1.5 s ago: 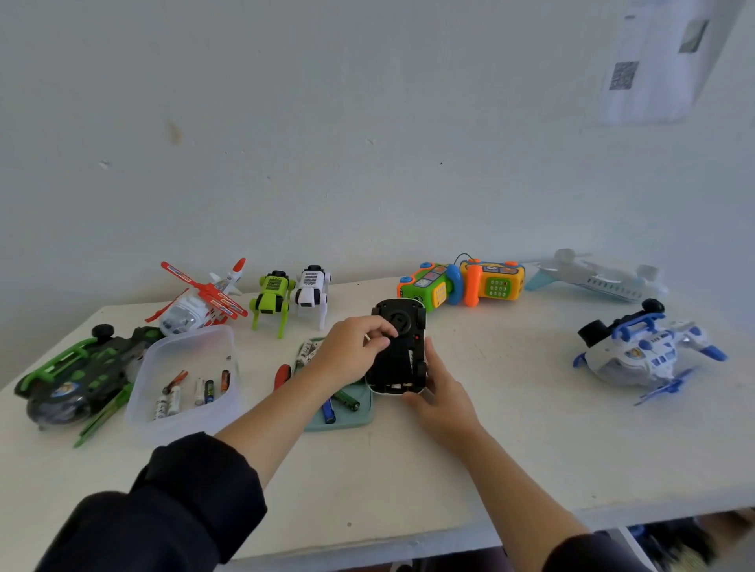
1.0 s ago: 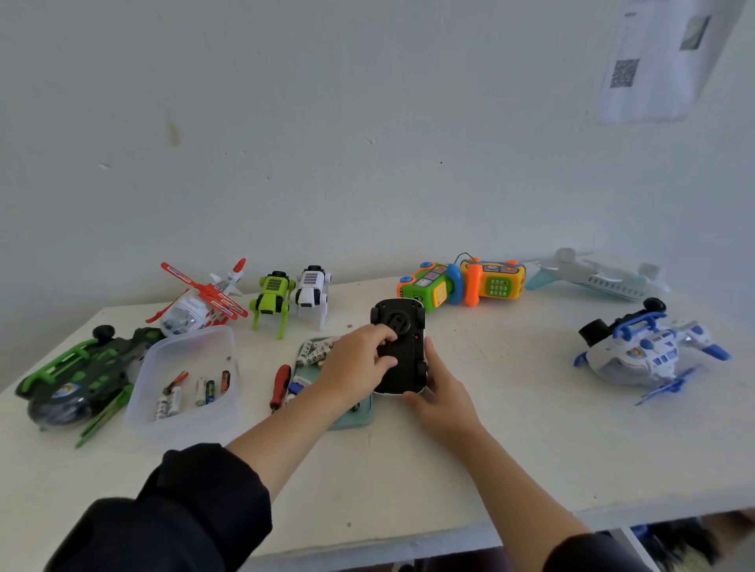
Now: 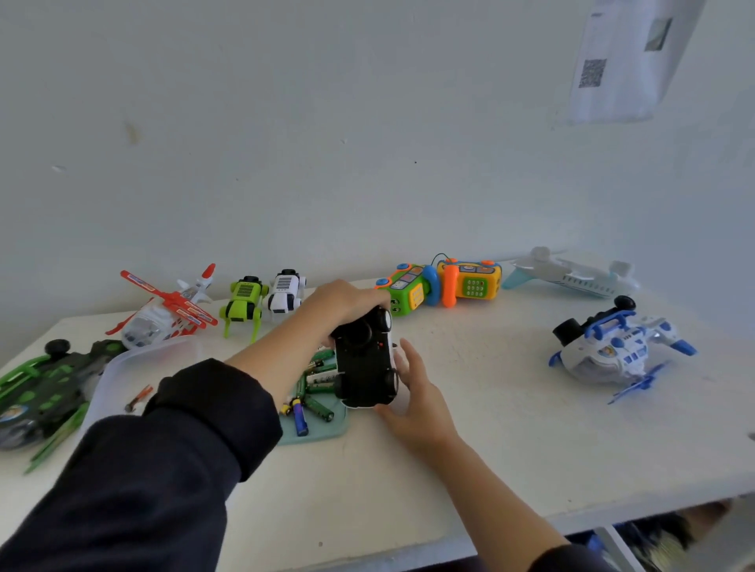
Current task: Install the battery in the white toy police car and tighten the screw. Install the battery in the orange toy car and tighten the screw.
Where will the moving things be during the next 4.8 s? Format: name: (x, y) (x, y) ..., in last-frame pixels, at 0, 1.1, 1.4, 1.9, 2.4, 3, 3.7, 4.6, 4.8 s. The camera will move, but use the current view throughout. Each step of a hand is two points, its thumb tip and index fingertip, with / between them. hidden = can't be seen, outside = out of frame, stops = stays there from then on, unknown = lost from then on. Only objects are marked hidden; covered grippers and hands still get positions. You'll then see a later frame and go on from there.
white toy police car: (366, 356) (346, 284) (343, 290) stops
orange and green toy car: (407, 289) (407, 289) (413, 284) (411, 292) (439, 356) (401, 358) (415, 370) (413, 365) (413, 364)
red-handled screwdriver: (244, 408) (244, 408) (244, 408) (244, 408) (244, 408) (244, 408) hidden (235, 402) (303, 332)
green battery cover: hidden hidden hidden hidden (452, 343) (432, 362) (409, 386) stops
left hand: (390, 308)/(364, 317) (362, 305)/(332, 287) (416, 302)/(393, 272) (385, 292)/(398, 306) (405, 389)/(423, 402) (399, 317)/(361, 320) (411, 329)/(417, 306) (253, 366)/(250, 372) (300, 301)/(296, 294)
right hand: (373, 400)/(400, 338) (437, 345)/(461, 324) (437, 344)/(461, 323) (450, 330)/(457, 317) (411, 395)/(466, 327) (419, 406)/(452, 372) (404, 416)/(439, 337) (417, 418)/(423, 346) (418, 421)/(428, 346)

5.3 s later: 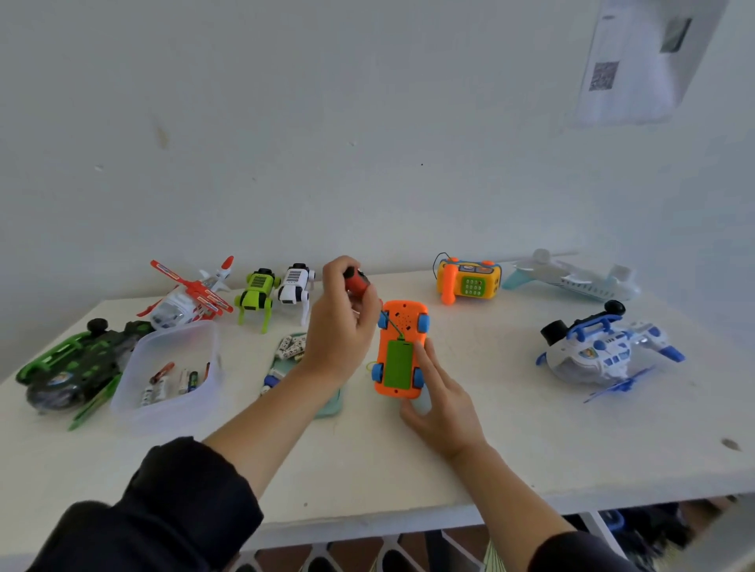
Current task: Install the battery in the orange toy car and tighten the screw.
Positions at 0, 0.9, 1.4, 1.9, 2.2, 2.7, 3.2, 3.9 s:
red-handled screwdriver: (365, 294) (414, 274) (371, 275) (396, 360) (399, 340) (361, 440) (313, 404) (360, 329)
green battery cover: (399, 363) (401, 366) (403, 365) (407, 368) (412, 364) (373, 411) (361, 408) (361, 408)
left hand: (371, 283)/(362, 265) (408, 275)/(408, 244) (368, 266)/(356, 238) (401, 356)/(404, 331) (412, 343)/(412, 339) (361, 431)/(385, 409) (334, 389)/(336, 390) (366, 323)/(362, 318)

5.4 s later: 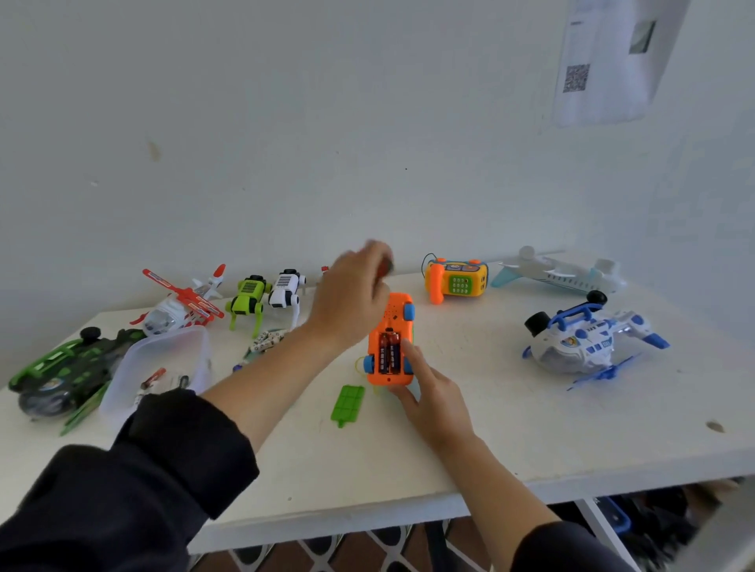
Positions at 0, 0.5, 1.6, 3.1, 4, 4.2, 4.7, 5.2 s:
orange and green toy car: (390, 340) (380, 339) (350, 338) (371, 331) (376, 328) (374, 328) (363, 332) (327, 348)
red-handled screwdriver: (385, 274) (334, 376) (200, 353) (316, 340) (322, 396) (313, 379) (347, 334) (272, 382)
black and red battery: (396, 354) (381, 359) hidden hidden hidden hidden hidden hidden
black and red battery: (385, 354) hidden (346, 351) (364, 345) (368, 339) (364, 341) (353, 342) hidden
left hand: (377, 274)/(385, 263) (386, 362)/(386, 333) (188, 373)/(191, 375) (329, 337)/(319, 332) (312, 416)/(322, 401) (304, 392)/(312, 390) (357, 338)/(343, 347) (309, 358)/(299, 357)
right hand: (388, 385)/(403, 335) (378, 387)/(387, 340) (348, 377)/(360, 334) (373, 372)/(376, 339) (371, 369)/(384, 335) (369, 369)/(380, 334) (358, 387)/(361, 344) (357, 397)/(350, 353)

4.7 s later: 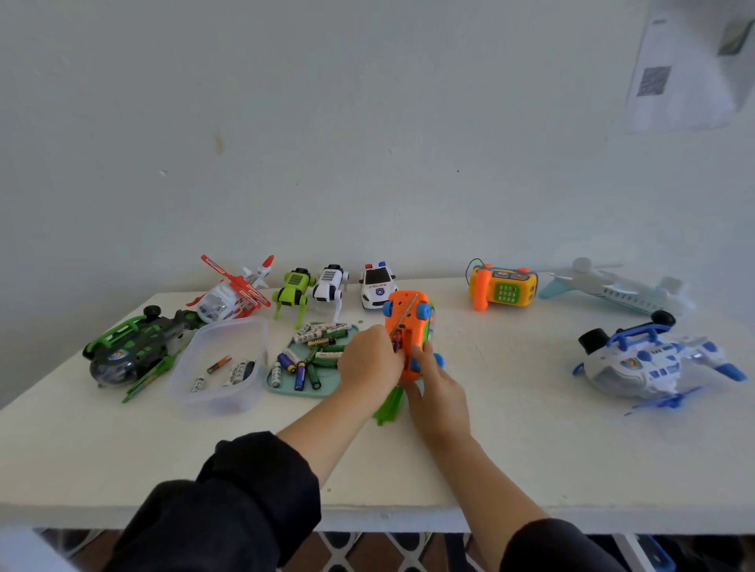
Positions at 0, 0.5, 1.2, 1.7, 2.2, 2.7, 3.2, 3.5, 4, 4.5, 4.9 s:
orange and green toy car: (408, 333) (371, 346) (411, 340) (404, 343) (403, 340) (399, 341) (396, 340) (397, 339) (396, 338) (395, 324) (392, 326)
red-handled screwdriver: (393, 334) (317, 375) (389, 335) (373, 336) (243, 325) (246, 337) (249, 348) (246, 357) (234, 355) stops
clear plastic container: (219, 364) (219, 364) (219, 364) (219, 364) (219, 364) (219, 364) (195, 359) stops
left hand: (402, 339)/(387, 346) (354, 354)/(345, 352) (395, 347)/(388, 346) (391, 347)/(383, 339) (243, 337)/(234, 342) (277, 361)/(278, 350) (257, 368)/(263, 364) (267, 380)/(274, 384) (281, 361)/(288, 350) (300, 347)/(314, 339) (300, 370)/(317, 370)
right hand: (400, 388)/(406, 344) (398, 397)/(394, 352) (394, 374)/(418, 323) (395, 383)/(417, 328) (393, 381)/(403, 337) (388, 382)/(401, 341) (384, 379)/(398, 336) (384, 381)/(397, 337) (387, 383)/(399, 332) (381, 363)/(397, 318) (381, 365)/(406, 315)

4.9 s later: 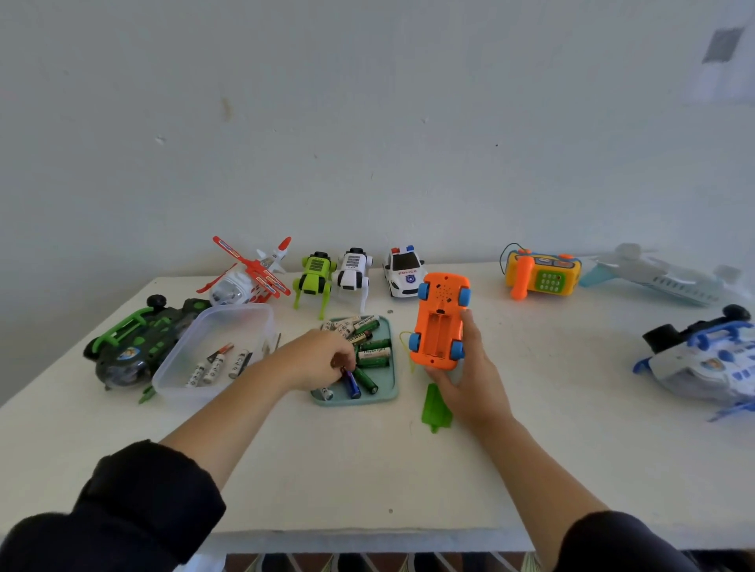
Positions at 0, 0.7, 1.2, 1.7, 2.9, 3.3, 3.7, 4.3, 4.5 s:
blue and gold battery: (335, 370) (335, 370) (335, 370) (335, 370) (345, 388) (392, 328) (447, 323) (456, 342) (458, 342)
left hand: (336, 368)/(354, 368) (358, 329)/(369, 317) (349, 337)/(365, 338) (316, 344)/(341, 345) (343, 371)/(331, 366) (375, 328)/(380, 319) (429, 317)/(440, 299) (443, 331)/(440, 310) (442, 339)/(441, 312)

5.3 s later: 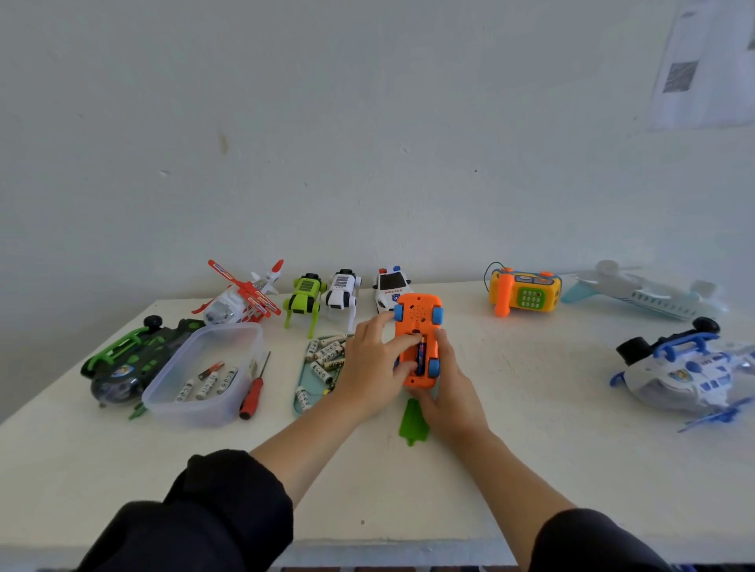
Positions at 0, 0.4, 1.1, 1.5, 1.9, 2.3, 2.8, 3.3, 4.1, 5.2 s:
blue and gold battery: (338, 397) (338, 397) (338, 397) (338, 397) (338, 397) (346, 395) (402, 333) (405, 346) (415, 347) (415, 341)
left hand: (415, 355)/(421, 325) (417, 341)/(425, 332) (427, 333)/(426, 344) (421, 338)/(429, 319) (325, 393)/(339, 400) (341, 393)/(343, 389) (410, 341)/(414, 328) (412, 344)/(411, 327) (415, 356)/(413, 359) (418, 348)/(397, 297)

